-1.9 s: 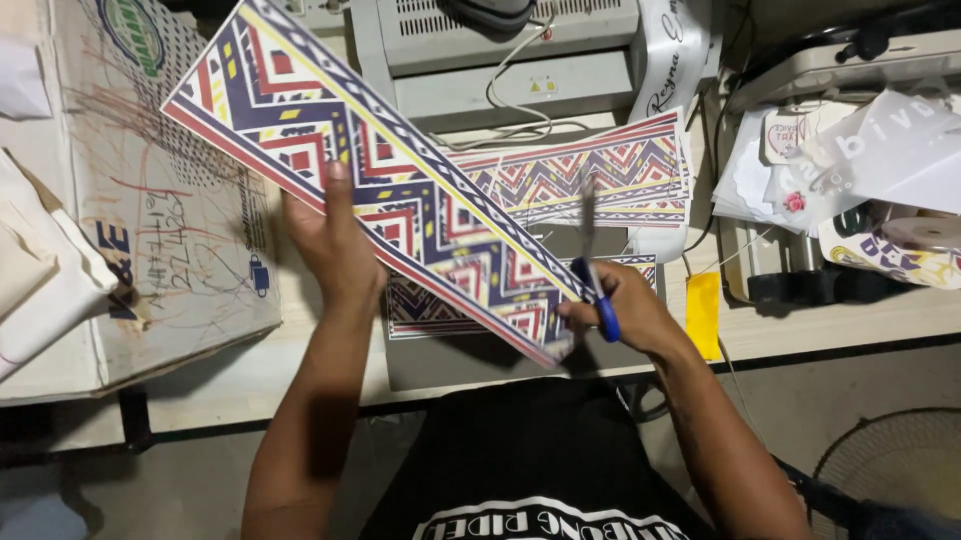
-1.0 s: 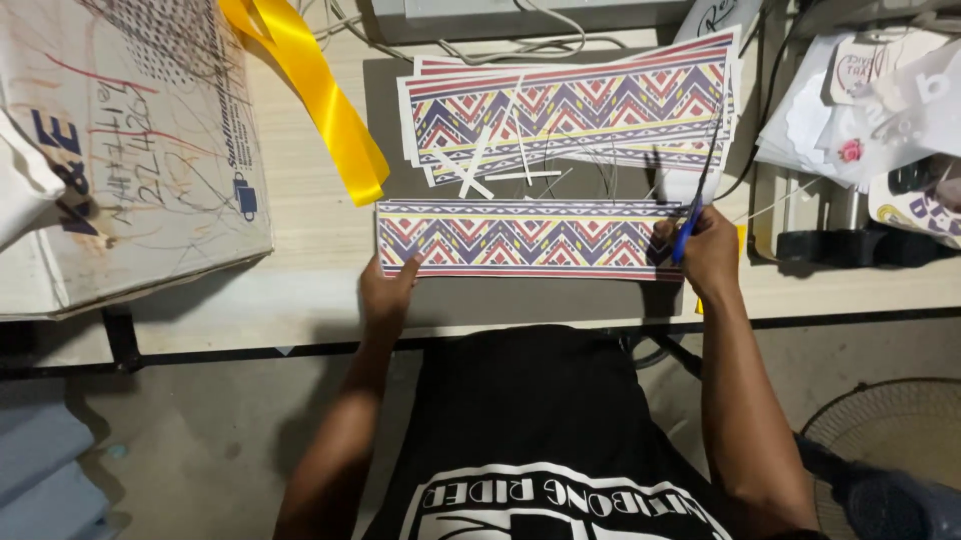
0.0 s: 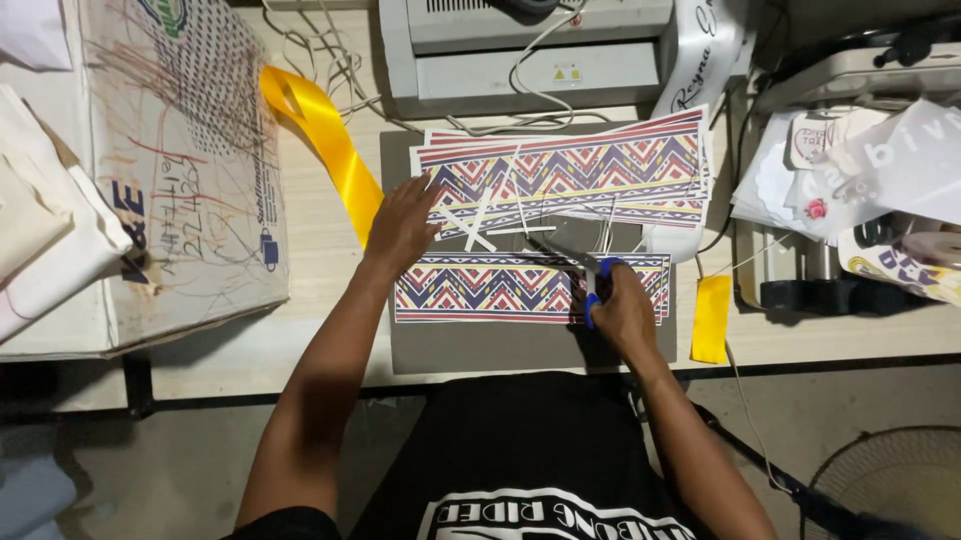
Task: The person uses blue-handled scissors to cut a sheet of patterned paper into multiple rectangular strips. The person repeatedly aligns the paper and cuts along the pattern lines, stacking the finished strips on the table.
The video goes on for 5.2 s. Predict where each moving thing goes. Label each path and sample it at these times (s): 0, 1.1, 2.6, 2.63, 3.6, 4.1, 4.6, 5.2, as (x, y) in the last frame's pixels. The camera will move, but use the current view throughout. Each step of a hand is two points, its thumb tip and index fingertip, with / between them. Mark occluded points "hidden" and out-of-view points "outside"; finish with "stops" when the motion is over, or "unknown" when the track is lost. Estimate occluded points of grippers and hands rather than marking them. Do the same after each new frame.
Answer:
blue-handled scissors: (587, 266) (604, 256) (673, 234) (676, 234) (626, 179) (641, 160) (609, 169) (561, 217)
zigzag patterned paper strip: (559, 171) (581, 152) (496, 215) (496, 216) (487, 170) (491, 158) (482, 139) (465, 120)
left hand: (439, 227)/(436, 185) (486, 142)/(487, 121) (327, 261)/(327, 248) (329, 259)/(330, 248) (560, 254)/(560, 243) (563, 196)/(555, 170) (546, 163)/(540, 147) (525, 143)/(523, 125)
right hand: (592, 296)/(606, 275) (596, 277)/(615, 262) (636, 225)/(640, 218) (639, 225)/(643, 220) (584, 199)/(577, 202) (592, 191)/(594, 187) (571, 208)/(569, 197) (535, 264)/(540, 257)

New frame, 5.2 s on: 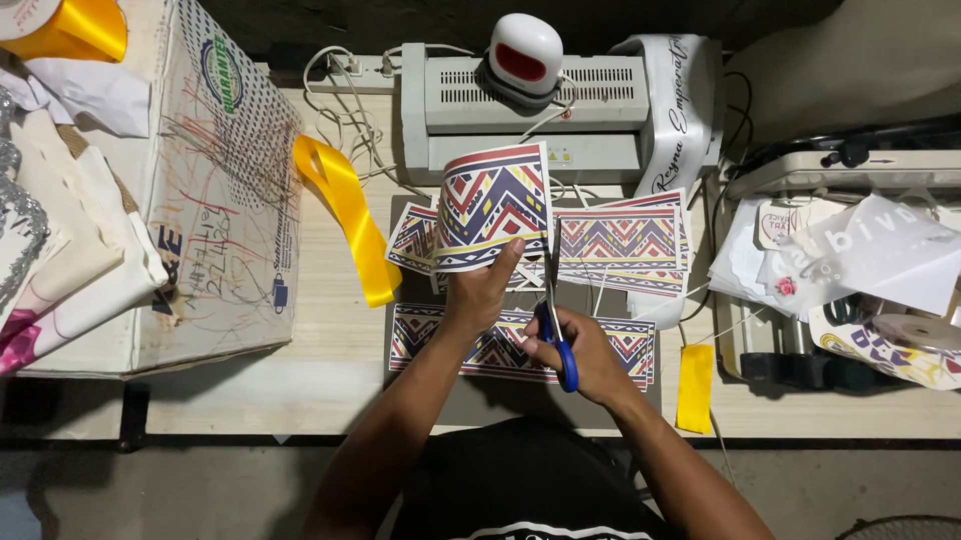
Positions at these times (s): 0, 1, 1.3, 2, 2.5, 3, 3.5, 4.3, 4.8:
blue-handled scissors: (551, 305) (553, 303) (553, 303) (556, 304) (567, 294) (567, 292) (574, 289) (622, 267) (603, 260)
zigzag patterned paper strip: (473, 213) (478, 215) (475, 213) (481, 214) (491, 233) (491, 233) (496, 240) (518, 274) (511, 258)
left hand: (520, 243)/(520, 227) (523, 245)/(523, 230) (523, 246)/(523, 230) (526, 248)/(526, 234) (537, 269)/(541, 257) (537, 268)/(541, 256) (542, 281)/(546, 269) (503, 315)/(519, 302) (541, 298)/(544, 280)
right hand: (526, 346)/(531, 338) (526, 343)/(533, 342) (528, 340)/(533, 347) (529, 339)/(537, 351) (537, 331)/(544, 340) (538, 326)/(546, 339) (542, 322)/(549, 333) (582, 297)/(583, 287) (560, 287)/(564, 286)

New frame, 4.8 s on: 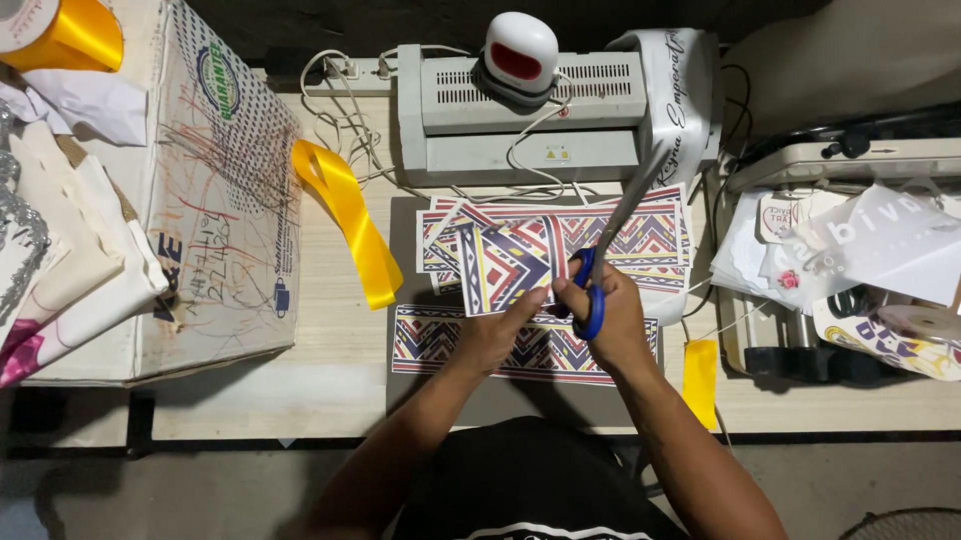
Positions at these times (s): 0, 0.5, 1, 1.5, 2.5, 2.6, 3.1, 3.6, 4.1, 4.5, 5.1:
blue-handled scissors: (599, 255) (536, 316) (539, 310) (540, 311) (577, 290) (600, 270) (537, 334) (556, 309) (555, 309) (561, 305) (682, 220)
zigzag patterned paper strip: (508, 255) (466, 206) (471, 213) (474, 213) (495, 225) (511, 241) (466, 224) (494, 243) (491, 249) (498, 247) (534, 278)
left hand: (538, 295)/(541, 277) (502, 249)/(501, 240) (510, 254)/(511, 244) (512, 255)/(512, 243) (519, 273)/(520, 257) (533, 303)/(537, 283) (503, 268)/(507, 258) (527, 296)/(530, 288) (527, 299)/(530, 288) (528, 302)/(533, 291) (485, 375)/(496, 342)
right hand: (557, 284)/(561, 282) (516, 361)/(522, 353) (518, 353)/(522, 351) (519, 353)/(526, 356) (563, 323)/(534, 319) (594, 297)/(579, 315) (518, 384)/(517, 374) (529, 350)/(533, 347) (527, 347)/(537, 357) (534, 340)/(543, 352) (633, 229)/(623, 230)

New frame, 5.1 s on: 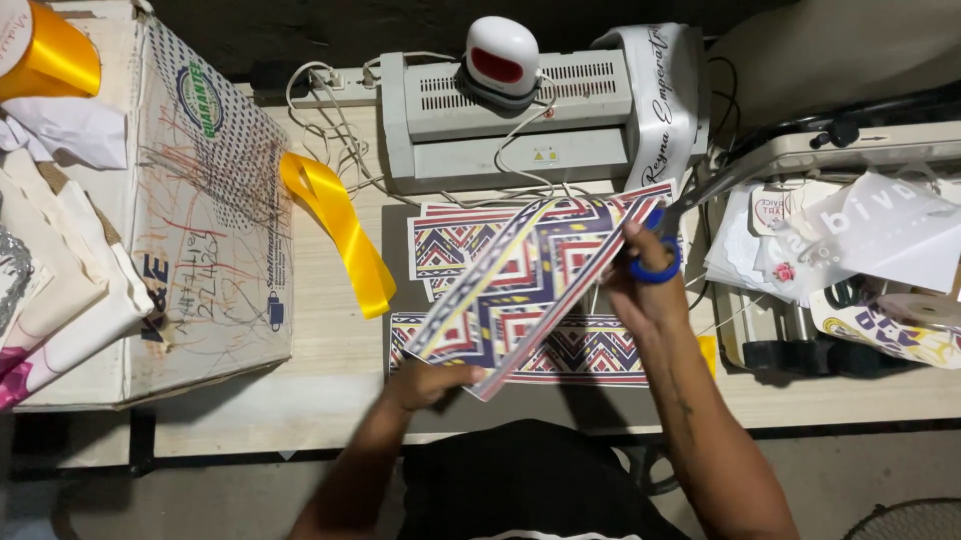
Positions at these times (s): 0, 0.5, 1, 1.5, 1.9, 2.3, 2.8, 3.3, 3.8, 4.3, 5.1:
blue-handled scissors: (676, 214) (719, 188) (688, 117) (635, 139) (573, 276) (581, 272) (557, 304) (552, 314) (553, 316) (554, 317) (560, 315)
zigzag patterned paper strip: (529, 278) (553, 237) (572, 234) (548, 224) (468, 194) (467, 204) (472, 227) (475, 227) (476, 230) (475, 230) (490, 240)
left hand: (482, 376)/(493, 343) (426, 364)/(441, 340) (422, 295)/(509, 274) (525, 304)/(523, 291) (460, 221)/(447, 187) (458, 217)/(441, 184) (468, 238)/(442, 198) (474, 247)/(447, 199) (473, 246)/(442, 197) (473, 246)/(438, 193) (484, 267)/(450, 212)
right hand: (626, 226)/(617, 227) (674, 183)/(667, 169) (629, 159)/(617, 147) (599, 177)/(589, 186) (549, 313)/(545, 301) (538, 312)/(547, 307) (535, 351)/(524, 322) (520, 357)/(513, 325) (520, 353)/(518, 335) (519, 348)/(519, 340) (527, 346)/(524, 334)

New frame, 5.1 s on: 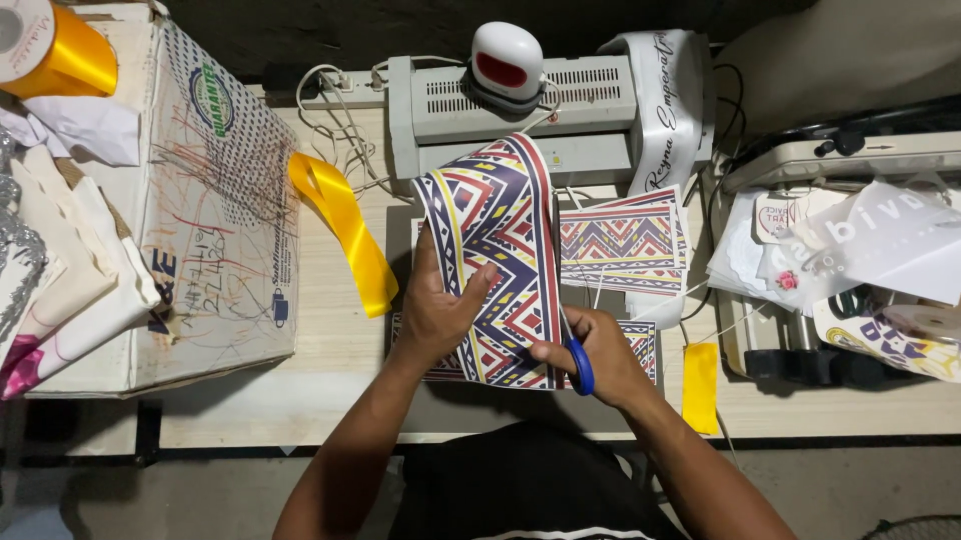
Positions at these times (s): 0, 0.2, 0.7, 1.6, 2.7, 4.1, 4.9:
zigzag patterned paper strip: (497, 243) (498, 251) (496, 252) (488, 238) (485, 243) (488, 277) (495, 256)
left hand: (491, 269)/(458, 215) (492, 273)/(459, 218) (493, 272)/(460, 217) (484, 243)/(463, 213) (489, 255)/(471, 226) (477, 237)/(467, 199) (495, 265)/(478, 232)
right hand: (533, 348)/(530, 337) (533, 346)/(531, 337) (526, 343)/(529, 341) (529, 366)/(533, 351) (528, 357)/(531, 354) (530, 354)/(548, 355) (534, 350)/(548, 355)

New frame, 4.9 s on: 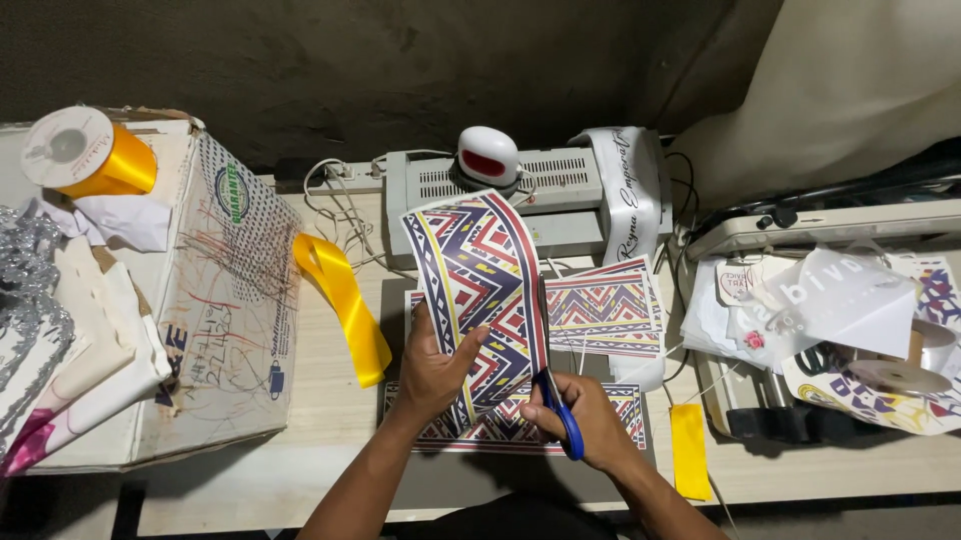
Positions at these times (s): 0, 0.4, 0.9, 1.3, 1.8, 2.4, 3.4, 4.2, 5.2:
blue-handled scissors: (547, 372) (547, 370) (554, 364) (552, 365) (548, 368) (549, 361) (554, 351) (561, 346) (596, 329)
zigzag patterned paper strip: (483, 322) (483, 323) (491, 325) (491, 323) (486, 301) (491, 322) (496, 335) (504, 340) (513, 351)
left hand: (483, 331)/(469, 302) (483, 331)/(462, 293) (492, 344)/(477, 308) (490, 348)/(476, 314) (478, 298)/(464, 268) (480, 324)/(468, 288) (490, 338)/(486, 310) (494, 347)/(486, 317) (495, 353)/(488, 314)
right hand: (523, 411)/(537, 416) (522, 411)/(538, 417) (530, 402)/(541, 405) (525, 399)/(544, 410) (524, 408)/(539, 412) (526, 404)/(541, 409) (529, 394)/(544, 396) (534, 385)/(548, 390) (557, 368)/(564, 368)

